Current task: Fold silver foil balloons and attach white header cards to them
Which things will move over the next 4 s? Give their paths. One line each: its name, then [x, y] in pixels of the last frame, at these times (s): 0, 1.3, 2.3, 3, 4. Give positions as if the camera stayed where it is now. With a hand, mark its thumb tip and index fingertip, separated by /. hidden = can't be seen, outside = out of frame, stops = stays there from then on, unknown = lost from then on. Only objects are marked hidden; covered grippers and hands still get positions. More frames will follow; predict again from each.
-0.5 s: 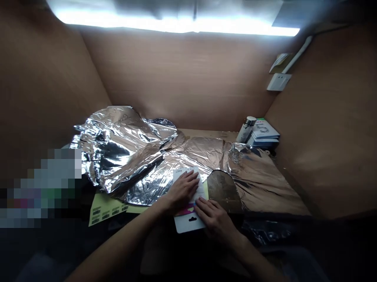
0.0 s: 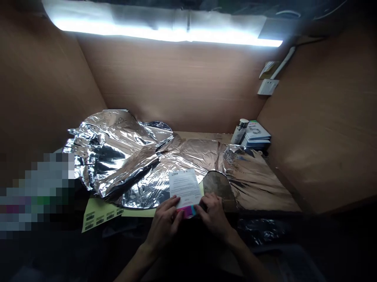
white header card with colorful stripe: [185, 193] [185, 163] stops
left hand: [181, 211]/[180, 217] [181, 175]/[185, 169] [181, 172]/[185, 165] [182, 172]/[185, 166] [183, 174]/[186, 168]
right hand: [196, 204]/[198, 208] [211, 193]/[202, 190] [213, 188]/[203, 184] [216, 206]/[205, 205] [206, 189]/[207, 192]

